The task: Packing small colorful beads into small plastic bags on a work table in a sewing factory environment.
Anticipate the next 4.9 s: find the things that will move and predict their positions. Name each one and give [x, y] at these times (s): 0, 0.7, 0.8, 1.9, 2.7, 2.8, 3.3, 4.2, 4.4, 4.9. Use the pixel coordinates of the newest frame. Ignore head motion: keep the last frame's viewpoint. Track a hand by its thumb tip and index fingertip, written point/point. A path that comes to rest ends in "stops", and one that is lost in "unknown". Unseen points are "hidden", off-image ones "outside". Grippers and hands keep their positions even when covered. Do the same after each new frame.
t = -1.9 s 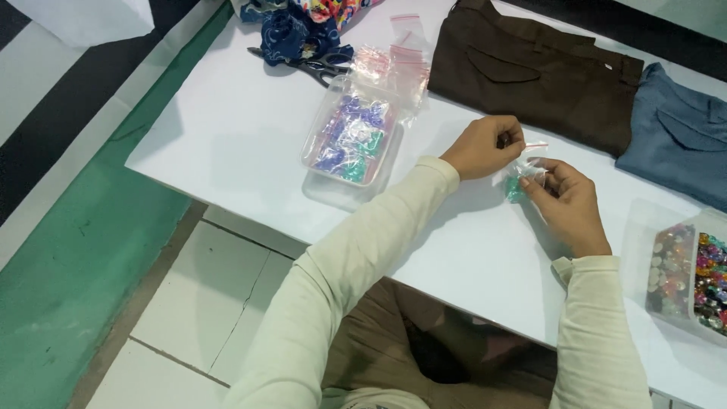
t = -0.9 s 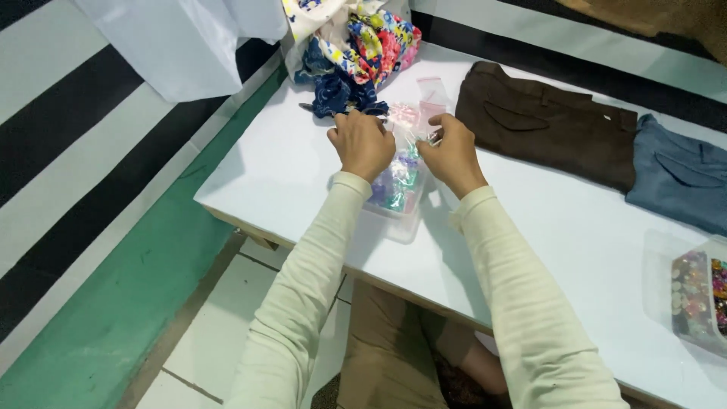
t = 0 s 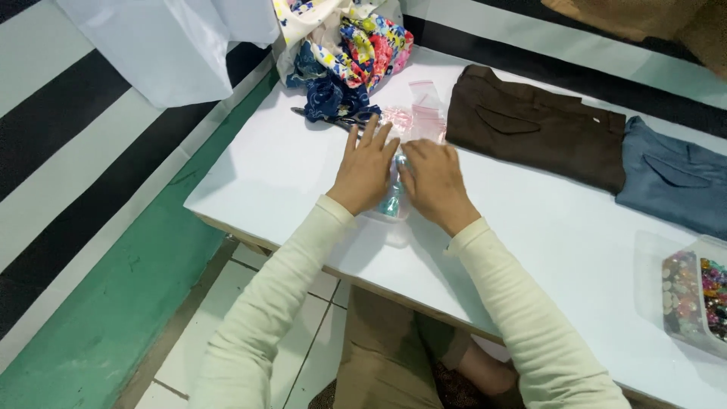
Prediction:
left hand: [386, 166]/[397, 142] [455, 192]/[464, 160] [479, 210]/[490, 176] [570, 308]/[574, 270] [607, 366]/[615, 304] [634, 319]/[617, 295] [714, 267]/[718, 264] [702, 304]/[693, 310] outside [708, 288]/[700, 294]
right hand: [399, 165]/[400, 150] [472, 153]/[492, 129] [488, 157]/[513, 133] [594, 302]/[590, 269] [643, 355]/[647, 328] [682, 394]/[683, 371] [708, 302]/[726, 293] outside outside outside

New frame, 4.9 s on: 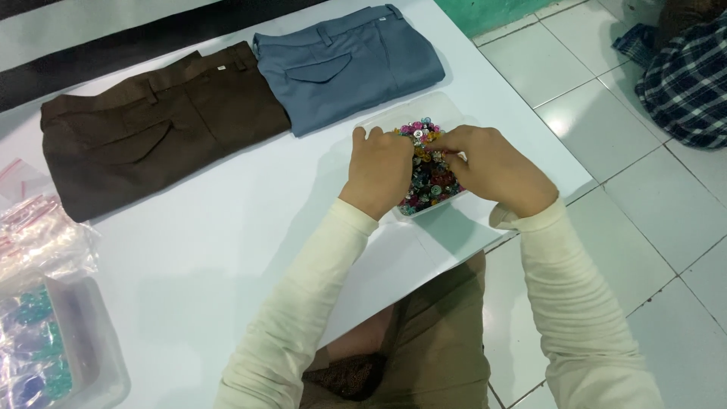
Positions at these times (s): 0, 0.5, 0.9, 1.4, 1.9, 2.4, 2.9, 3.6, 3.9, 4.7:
left hand: [393, 164]/[394, 171] [389, 154]/[395, 152] [392, 156]/[399, 158] [398, 157]/[405, 150] [404, 151]/[410, 129] [407, 152]/[404, 142] [395, 169]/[398, 162] [390, 169]/[399, 165] [391, 170]/[399, 165] [391, 170]/[403, 170]
right hand: [449, 159]/[432, 146] [437, 153]/[424, 143] [433, 158]/[424, 146] [436, 152]/[428, 149] [411, 143]/[405, 139] [411, 146]/[404, 141] [423, 151]/[416, 140] [424, 172]/[416, 149] [433, 182]/[424, 163] [442, 174]/[435, 174]

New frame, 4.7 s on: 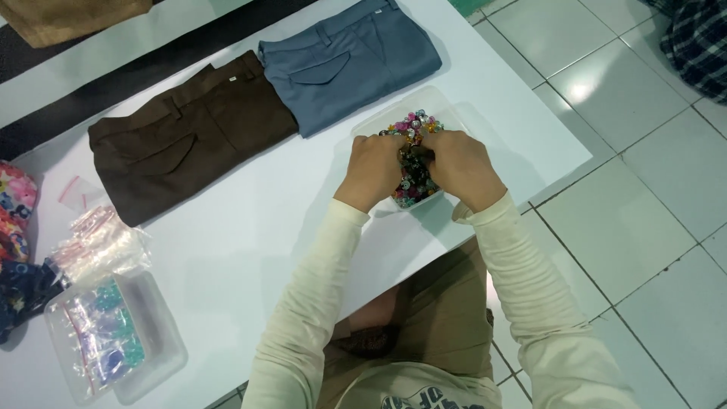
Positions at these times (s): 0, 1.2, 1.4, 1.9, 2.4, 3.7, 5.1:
left hand: [389, 162]/[401, 161] [387, 163]/[390, 171] [389, 163]/[391, 170] [394, 167]/[396, 175] [391, 146]/[398, 149] [397, 151]/[399, 160] [402, 153]/[405, 150]
right hand: [437, 162]/[431, 162] [435, 159]/[424, 150] [431, 149]/[427, 148] [445, 149]/[442, 145] [437, 149]/[427, 126] [431, 136]/[426, 127] [446, 138]/[445, 135]

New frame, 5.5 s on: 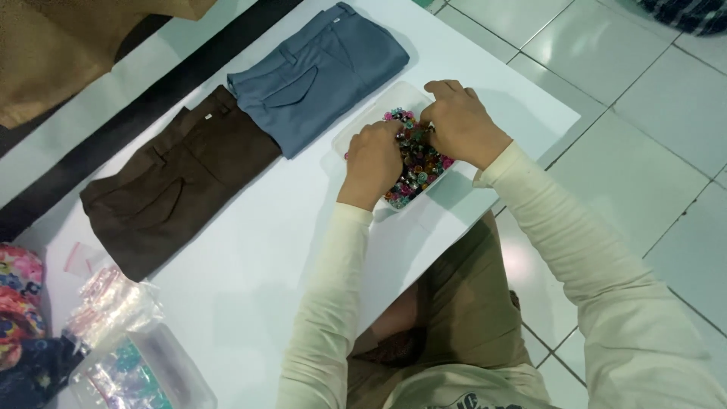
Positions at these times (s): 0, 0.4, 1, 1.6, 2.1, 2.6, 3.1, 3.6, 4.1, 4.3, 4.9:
left hand: [391, 143]/[398, 131] [397, 135]/[400, 141] [389, 145]/[403, 134] [398, 108]/[402, 105] [390, 139]/[392, 137] [385, 139]/[388, 137] [349, 138]/[349, 133] [228, 238]/[228, 226] [223, 234]/[221, 225] [225, 236]/[217, 224] [222, 242]/[222, 229]
right hand: [438, 131]/[427, 124] [443, 130]/[426, 132] [429, 117]/[410, 120] [407, 109]/[396, 109] [421, 136]/[420, 138] [406, 135]/[403, 131] [383, 135]/[372, 128] [236, 228]/[226, 226] [233, 221]/[226, 218] [235, 222]/[226, 217] [235, 229]/[227, 227]

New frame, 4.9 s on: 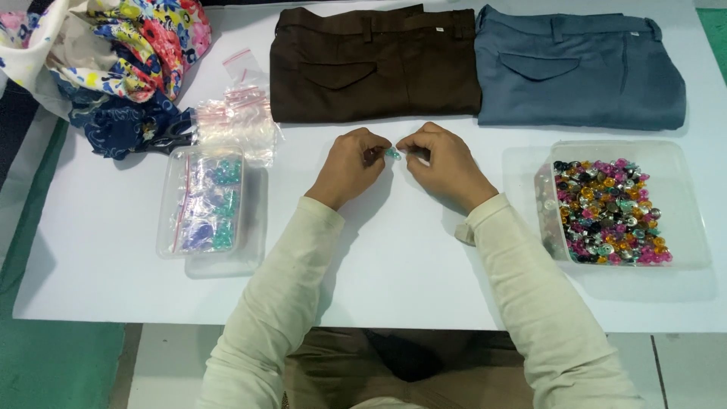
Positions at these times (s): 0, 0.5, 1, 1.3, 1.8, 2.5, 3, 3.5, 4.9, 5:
left hand: [379, 158]/[388, 147] [386, 162]/[387, 149] [401, 146]/[385, 127] [390, 139]/[372, 117] [512, 216]/[528, 190] [636, 251]/[641, 254] [608, 196]/[598, 206] [606, 182]/[602, 193] [607, 188]/[617, 187] [609, 190]/[616, 189]
right hand: [408, 159]/[401, 151] [400, 166]/[399, 152] [416, 158]/[423, 139] [423, 166]/[438, 140] [457, 276]/[464, 245] [715, 281]/[702, 266] [664, 249]/[663, 250] [668, 234]/[660, 209] [696, 238]/[688, 220] [686, 240]/[681, 220]

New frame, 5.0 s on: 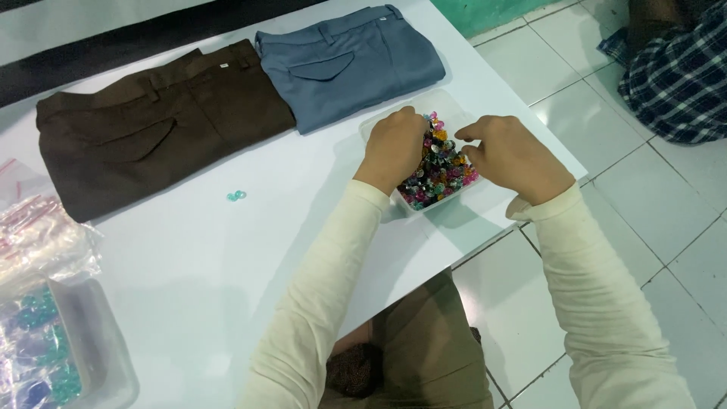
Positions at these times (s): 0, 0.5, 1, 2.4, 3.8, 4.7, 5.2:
left hand: [411, 138]/[416, 136] [405, 137]/[406, 142] [398, 142]/[397, 149] [398, 136]/[397, 144] [398, 140]/[395, 147] [426, 160]/[431, 162] [407, 165]/[410, 165]
right hand: [469, 151]/[462, 138] [456, 147]/[448, 140] [449, 130]/[441, 124] [435, 126]/[426, 119] [440, 115]/[441, 123] [490, 154]/[468, 149] [452, 163]/[431, 155]

